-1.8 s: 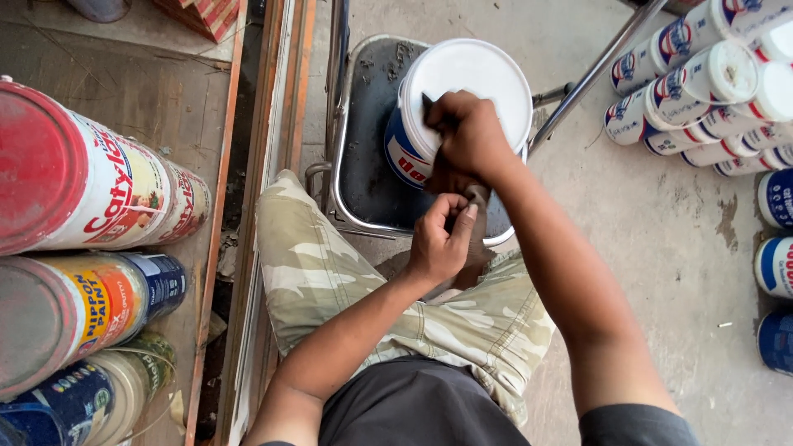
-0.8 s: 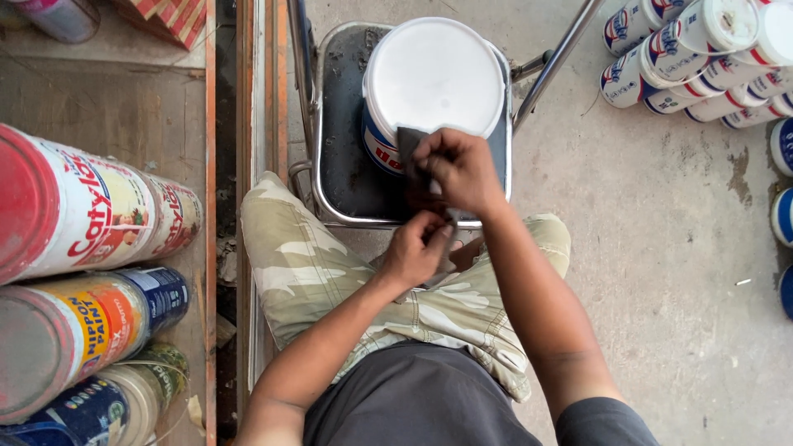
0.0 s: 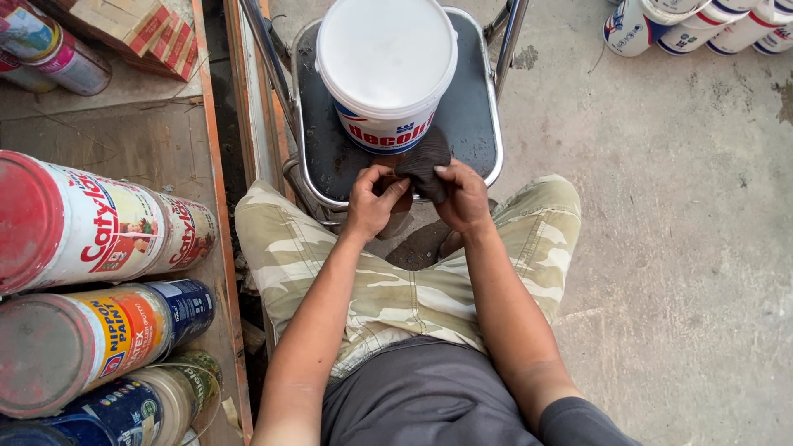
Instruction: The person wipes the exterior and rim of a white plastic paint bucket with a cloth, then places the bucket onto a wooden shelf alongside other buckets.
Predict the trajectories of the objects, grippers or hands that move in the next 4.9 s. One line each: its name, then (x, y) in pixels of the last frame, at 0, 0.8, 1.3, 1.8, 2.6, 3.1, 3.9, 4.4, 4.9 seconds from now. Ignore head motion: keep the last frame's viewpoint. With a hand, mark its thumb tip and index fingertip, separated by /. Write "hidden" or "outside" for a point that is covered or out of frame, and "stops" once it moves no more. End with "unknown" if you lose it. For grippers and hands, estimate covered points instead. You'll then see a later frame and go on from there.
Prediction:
white paint bucket with blue and red label: (385, 72) (385, 72) (383, 52) (385, 53) (383, 54) (386, 51) (386, 58) (386, 54) (385, 68)
dark brown cloth: (416, 173) (427, 171) (411, 141) (415, 153) (416, 132) (409, 137) (412, 136) (440, 115) (431, 142)
left hand: (406, 182)/(396, 173) (414, 153)/(403, 143) (358, 79)/(317, 55) (360, 82)/(323, 52) (358, 84)/(318, 56) (363, 82)/(321, 47) (358, 77)/(320, 44) (363, 71)/(323, 24) (351, 42)/(317, 31)
right hand: (440, 170)/(433, 163) (450, 149)/(441, 140) (422, 108)/(431, 107) (443, 115)/(441, 117) (438, 87)/(433, 101) (425, 112)/(417, 123) (433, 93)/(425, 104) (449, 78)/(440, 86) (450, 99)/(440, 110)

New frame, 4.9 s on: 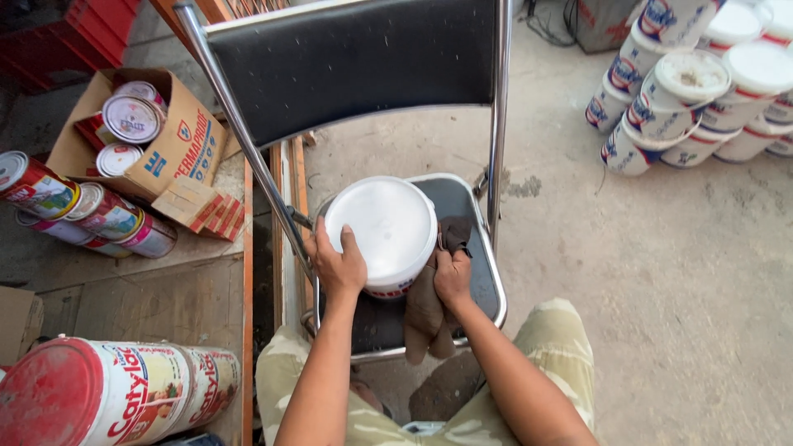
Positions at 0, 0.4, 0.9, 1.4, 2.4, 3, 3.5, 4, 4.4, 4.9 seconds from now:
dark brown cloth: (430, 291) (427, 293) (426, 296) (424, 300) (396, 306) (443, 256) (433, 273) (441, 258) (438, 264) (404, 280)
right hand: (444, 253)/(436, 261) (437, 261)/(430, 260) (439, 253)/(432, 259) (442, 256)/(433, 261) (411, 269)/(409, 278) (435, 199)/(433, 203) (440, 217)/(445, 208) (441, 204)/(442, 192) (427, 255)/(439, 245) (371, 265)/(394, 279)

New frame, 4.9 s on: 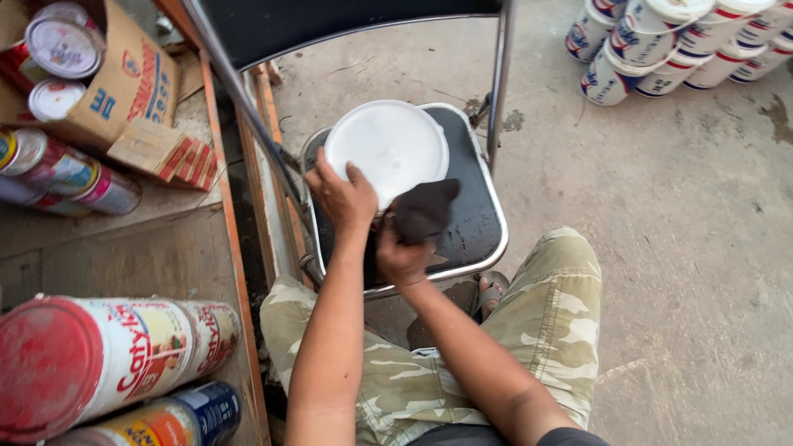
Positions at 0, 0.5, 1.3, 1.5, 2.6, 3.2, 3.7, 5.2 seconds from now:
dark brown cloth: (424, 211) (455, 184) (366, 204) (416, 217) (458, 208) (447, 208) (418, 241) (435, 235)
left hand: (347, 166)/(322, 149) (350, 165)/(324, 148) (316, 179)/(324, 157) (325, 180)/(321, 164) (380, 224)/(375, 231) (380, 224)/(379, 233) (381, 228)/(378, 234) (374, 226)/(378, 241)
right hand: (386, 198)/(412, 210) (446, 124)/(447, 114) (336, 221)/(333, 222) (394, 211)/(399, 203) (434, 200)/(452, 187) (453, 167)/(456, 154) (383, 241)/(389, 228) (411, 234)/(407, 238)

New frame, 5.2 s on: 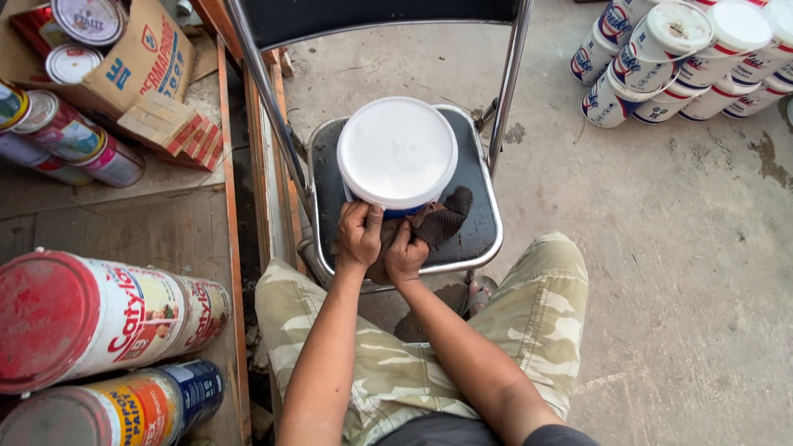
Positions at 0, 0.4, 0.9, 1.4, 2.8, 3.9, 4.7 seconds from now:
dark brown cloth: (431, 223) (435, 226) (416, 227) (436, 227) (442, 216) (412, 235) (432, 217)
right hand: (408, 220)/(404, 225) (409, 216)/(409, 217) (387, 224)/(387, 217) (415, 218)/(436, 196) (412, 215)/(425, 198) (381, 235)/(377, 228) (420, 206)/(422, 203)

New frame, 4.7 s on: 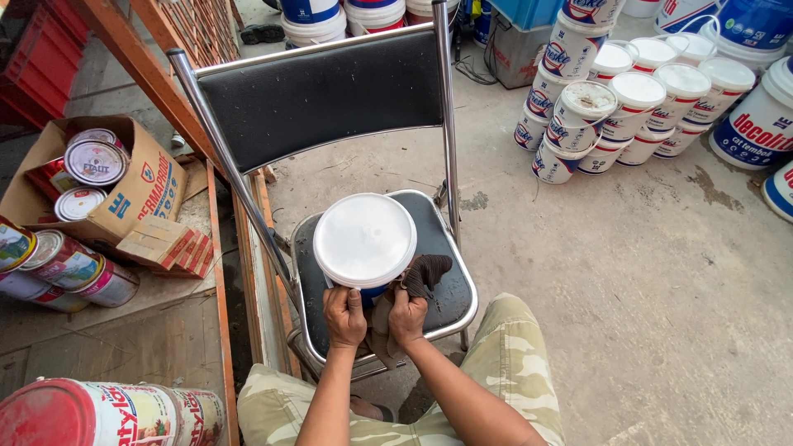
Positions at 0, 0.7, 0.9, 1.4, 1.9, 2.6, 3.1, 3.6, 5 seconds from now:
dark brown cloth: (406, 291) (398, 314) (400, 315) (401, 314) (403, 308) (428, 247) (421, 260) (348, 181) (402, 286)
right hand: (394, 283)/(396, 280) (415, 275)/(408, 278) (420, 269)/(412, 274) (415, 273)/(407, 274) (417, 267)/(414, 273) (413, 252)/(414, 248) (398, 214)/(416, 204) (361, 201)/(359, 186) (391, 288)/(392, 279)

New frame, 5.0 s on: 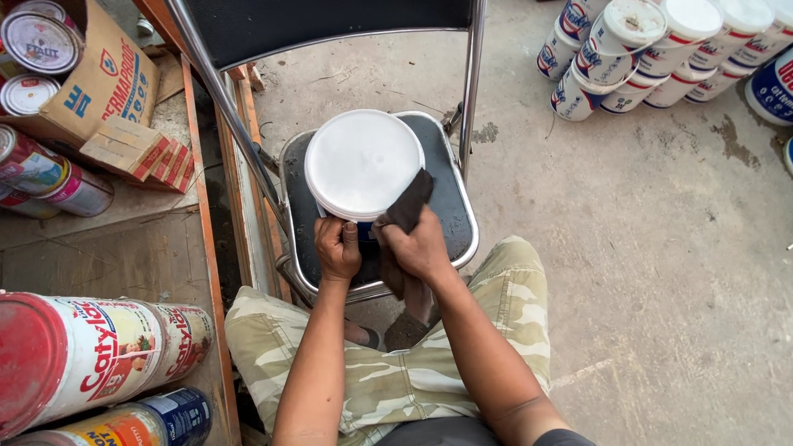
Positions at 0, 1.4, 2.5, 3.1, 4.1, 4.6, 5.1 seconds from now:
dark brown cloth: (403, 223) (406, 240) (409, 218) (381, 242) (396, 250) (406, 231) (387, 238)
right hand: (391, 224)/(391, 214) (392, 230)/(384, 241) (365, 228)/(373, 225) (380, 258)/(371, 255) (401, 235)/(400, 246) (402, 233)/(407, 224) (381, 243)/(370, 236)

